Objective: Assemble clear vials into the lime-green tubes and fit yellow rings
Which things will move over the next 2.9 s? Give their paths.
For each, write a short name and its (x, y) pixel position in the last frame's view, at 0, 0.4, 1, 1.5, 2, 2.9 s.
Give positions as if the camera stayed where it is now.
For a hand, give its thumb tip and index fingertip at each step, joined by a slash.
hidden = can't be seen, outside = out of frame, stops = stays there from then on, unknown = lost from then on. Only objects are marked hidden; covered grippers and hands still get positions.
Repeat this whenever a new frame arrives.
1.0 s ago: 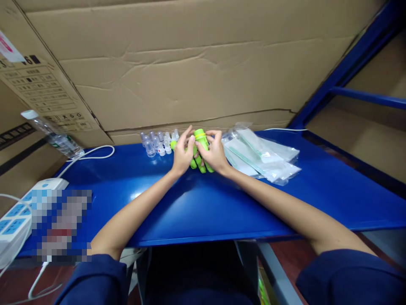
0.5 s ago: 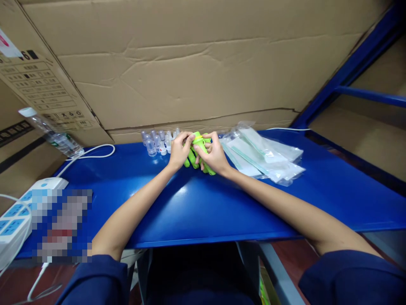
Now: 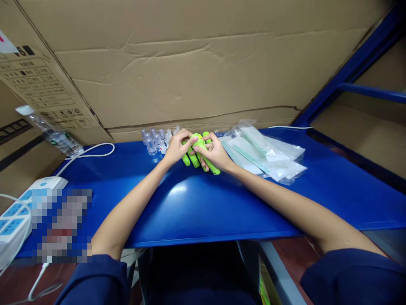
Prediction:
lime-green tube: (205, 153) (205, 155) (204, 150) (204, 147) (204, 147) (216, 133)
left hand: (199, 137)/(194, 143) (195, 135)/(189, 146) (193, 138)/(194, 141) (197, 138)/(196, 140) (203, 141)/(201, 142) (170, 137)/(169, 132)
right hand: (190, 148)/(204, 141) (189, 149)/(202, 142) (194, 146)/(205, 137) (195, 145)/(205, 137) (196, 147)/(202, 138) (209, 133)/(215, 126)

